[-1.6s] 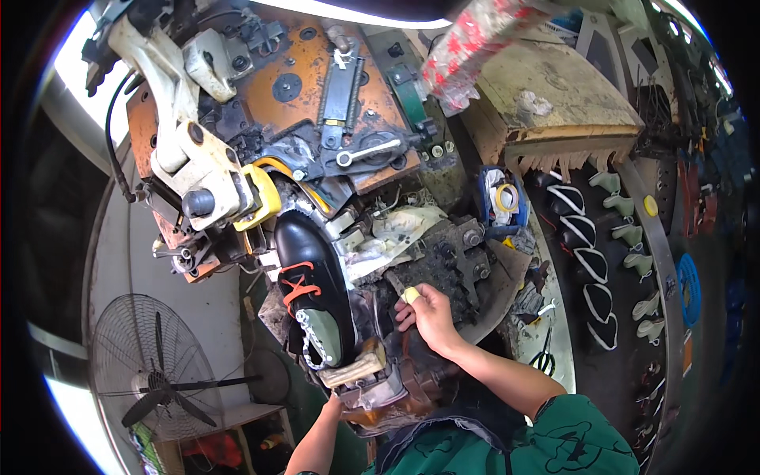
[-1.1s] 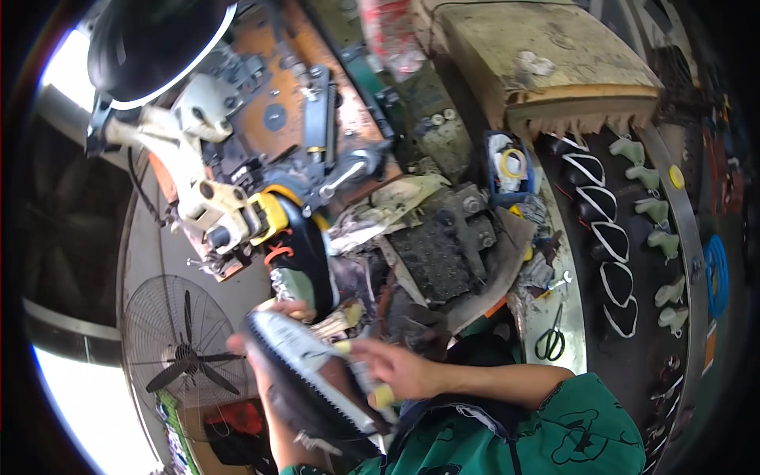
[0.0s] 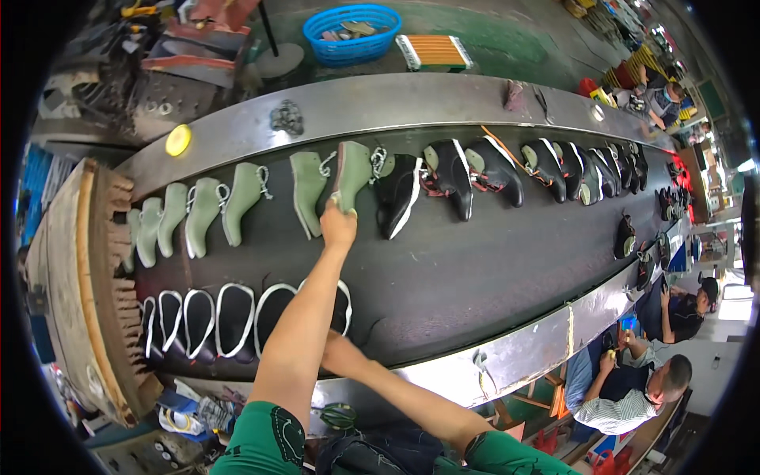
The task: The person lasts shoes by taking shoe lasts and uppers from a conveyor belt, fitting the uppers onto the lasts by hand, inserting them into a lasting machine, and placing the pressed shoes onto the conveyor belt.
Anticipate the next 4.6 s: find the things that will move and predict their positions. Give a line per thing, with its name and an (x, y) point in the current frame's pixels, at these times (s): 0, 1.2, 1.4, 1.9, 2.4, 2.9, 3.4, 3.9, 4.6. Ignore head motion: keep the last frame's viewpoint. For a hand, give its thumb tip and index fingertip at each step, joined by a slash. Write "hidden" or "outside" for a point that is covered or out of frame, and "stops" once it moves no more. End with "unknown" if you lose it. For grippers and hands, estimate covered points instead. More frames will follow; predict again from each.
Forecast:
black shoe upper: (335, 309) (269, 467) outside outside outside outside outside outside outside
green shoe last: (353, 172) outside outside hidden outside stops
left hand: (344, 216)/(326, 200) (235, 454)/(237, 444) outside outside outside outside outside outside unknown
right hand: (312, 350)/(309, 340) (331, 405)/(323, 407) (304, 455)/(301, 456) outside outside outside outside outside outside

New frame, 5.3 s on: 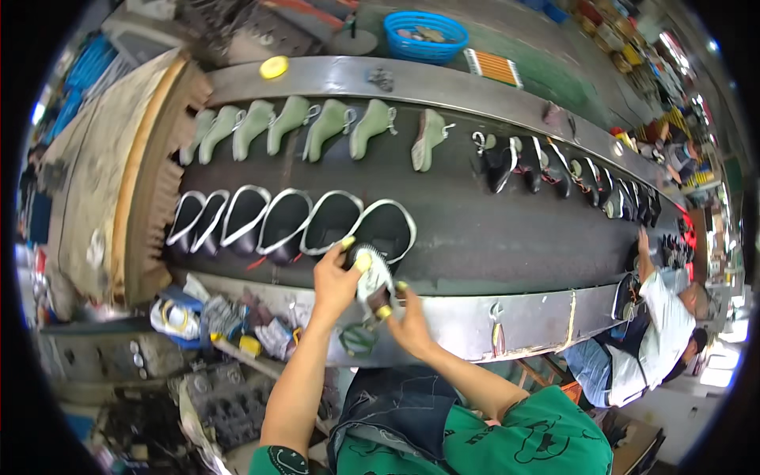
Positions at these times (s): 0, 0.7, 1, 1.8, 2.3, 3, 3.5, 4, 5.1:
orange-laced black shoe on last: (373, 280) (501, 169) stops
black upper with brown laces: (384, 232) (397, 253) (441, 257) (312, 310) (259, 438) outside outside outside outside
green shoe last: (429, 138) (429, 124) (402, 147) (362, 311) (304, 462) outside outside outside outside
left hand: (365, 264)/(354, 246) (414, 152)/(398, 132) (377, 175)/(368, 153) (255, 318)/(262, 310) (187, 439)/(199, 429) outside outside outside outside
right hand: (382, 320)/(397, 290) (387, 298)/(385, 291) (432, 294)/(429, 286) (379, 278)/(367, 281) (261, 412)/(264, 412) outside outside outside outside

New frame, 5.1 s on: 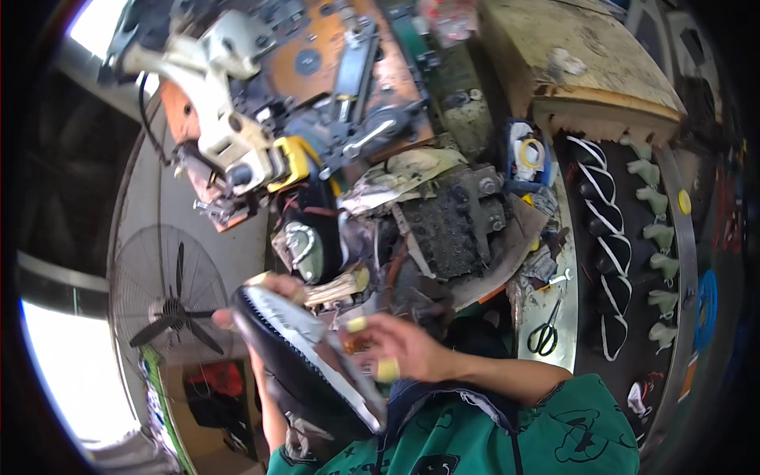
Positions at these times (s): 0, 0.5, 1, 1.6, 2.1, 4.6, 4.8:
black shoe upper: (306, 362) (554, 270) (643, 331) (647, 374) stops
black upper with orange laces: (613, 335) (613, 335) (613, 335) (614, 346) (626, 307) (307, 193) (313, 200)
green shoe last: (315, 374) (588, 280) (656, 338) (667, 338) stops
green shoe last: (661, 336) (661, 336) (661, 336) (655, 305) (629, 344) (308, 243) (307, 247)
left hand: (224, 310)/(281, 285) (590, 239)/(585, 239) (652, 323)/(654, 314) (639, 297)/(648, 283) (614, 283)/(620, 282) (296, 223)/(306, 215) (306, 227)/(316, 224)
right hand: (375, 362)/(359, 329) (543, 304)/(569, 277) (603, 339)/(604, 340) (596, 346)/(599, 342) (635, 339)/(632, 333) (348, 200)/(343, 209) (364, 204)/(355, 211)

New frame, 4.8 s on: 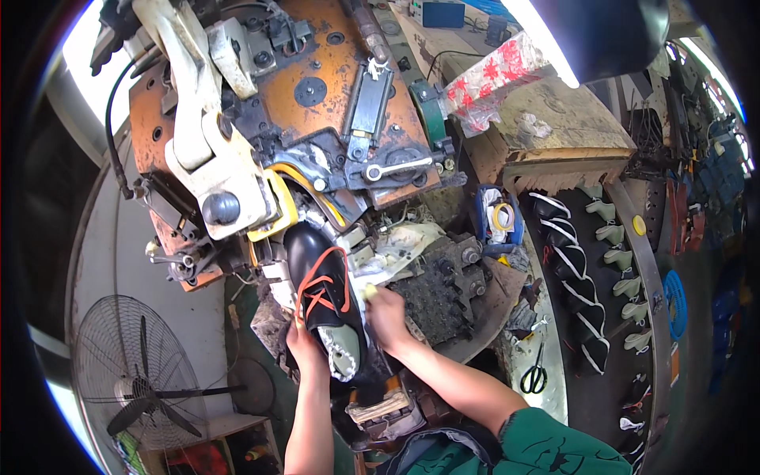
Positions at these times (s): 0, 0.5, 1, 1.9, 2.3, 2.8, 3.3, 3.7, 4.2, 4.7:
black upper with brown laces: hidden hidden (306, 457) (613, 339) (633, 396) stops
black upper with orange laces: (595, 354) (595, 354) (595, 354) (595, 354) (595, 354) (595, 366) (599, 329) (556, 307) (508, 317) (425, 330)
green shoe last: hidden hidden outside (585, 348) (645, 343) (645, 343) (645, 343) hidden hidden hidden
green shoe last: (639, 342) (639, 342) (639, 342) (639, 342) (639, 342) (633, 316) (615, 355) (572, 346) (528, 381) (481, 381)
left hand: (302, 314)/(312, 309) (345, 407)/(341, 398) (289, 444)/(269, 426) (607, 327)/(609, 315) (626, 332)/(625, 331) (624, 313)/(623, 307) (600, 309)/(600, 304) (563, 261)/(560, 260) (493, 227)/(504, 252) (345, 282)/(370, 302)
right hand: (368, 288)/(358, 296) (408, 306)/(398, 317) (425, 355)/(416, 363) (573, 356)/(587, 356) (598, 348)/(598, 349) (591, 370)/(592, 367) (626, 350)/(623, 346) (570, 342)/(564, 333) (531, 309)/(526, 310) (449, 308)/(444, 312)

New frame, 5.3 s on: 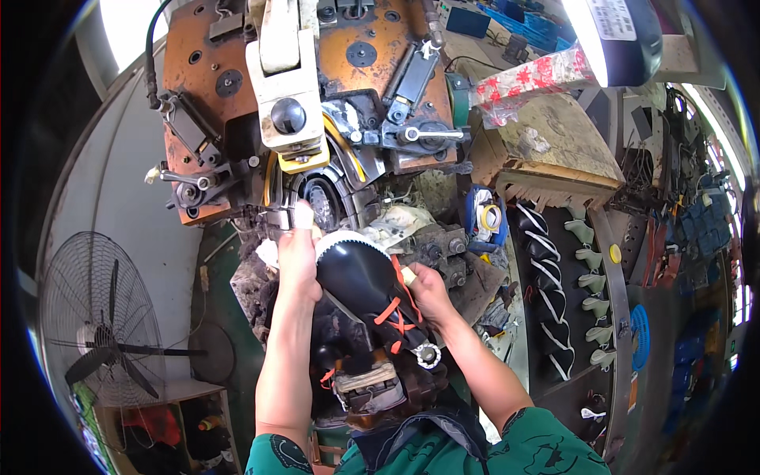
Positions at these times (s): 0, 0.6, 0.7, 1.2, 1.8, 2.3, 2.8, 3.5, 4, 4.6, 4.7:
black upper with orange laces: hidden hidden hidden hidden hidden hidden hidden (329, 442) (593, 315) (591, 390) (591, 390)
black upper with orange laces: (368, 291) (334, 270) (330, 260) (316, 237) (318, 235) (312, 236) (308, 259) (308, 259) hidden hidden hidden
green shoe last: hidden hidden hidden hidden hidden hidden hidden outside (550, 323) (605, 369) (605, 369)
green shoe last: (425, 354) (387, 337) (370, 330) (327, 304) (330, 301) (333, 299) (327, 300) (327, 300) hidden hidden hidden
green shoe last: (602, 359) (602, 359) (602, 359) (602, 359) (602, 359) (602, 359) (602, 359) (602, 359) (602, 359) (602, 359) (626, 355)
left hand: (297, 206)/(311, 239) (266, 237)/(296, 235) (263, 247)/(290, 244) (283, 251)/(294, 246) (281, 251)/(298, 247) (278, 255)/(294, 251) (325, 355)/(324, 344) (294, 397)/(290, 354) (577, 299)/(572, 295) (593, 356)/(593, 348) (589, 353)/(595, 342)
right hand: (401, 274)/(394, 276) (372, 257)/(363, 262) (370, 252)/(361, 256) (352, 238)/(343, 244) (352, 240)/(342, 245) (348, 241)/(343, 248) (401, 275)/(394, 278) (451, 378)/(431, 357) (543, 338)/(563, 318) (566, 360)/(569, 359) (550, 361)/(553, 360)

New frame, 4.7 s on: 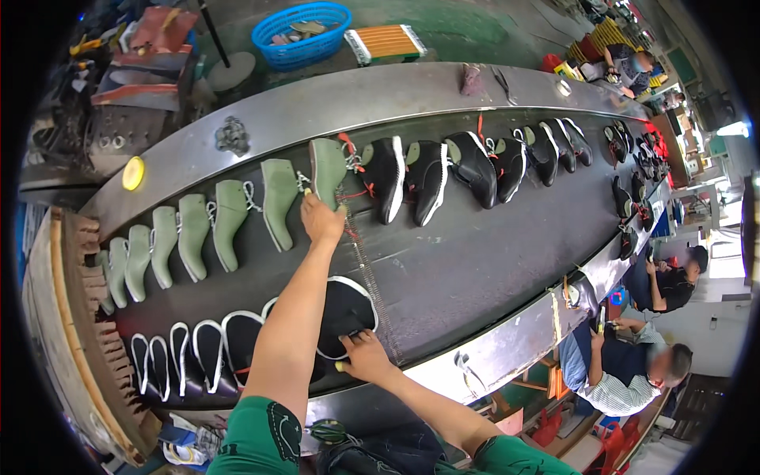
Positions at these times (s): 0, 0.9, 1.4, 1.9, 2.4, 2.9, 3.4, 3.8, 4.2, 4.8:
black upper with orange laces: (347, 315) outside (281, 470) outside outside outside outside outside stops
green shoe last: (328, 170) (249, 379) outside outside outside stops
left hand: (333, 205)/(312, 193) (255, 390)/(247, 371) outside/(244, 471) outside outside outside outside outside outside outside
right hand: (346, 356)/(344, 343) (346, 463)/(344, 462) (323, 427)/(316, 429) outside outside outside outside outside outside outside

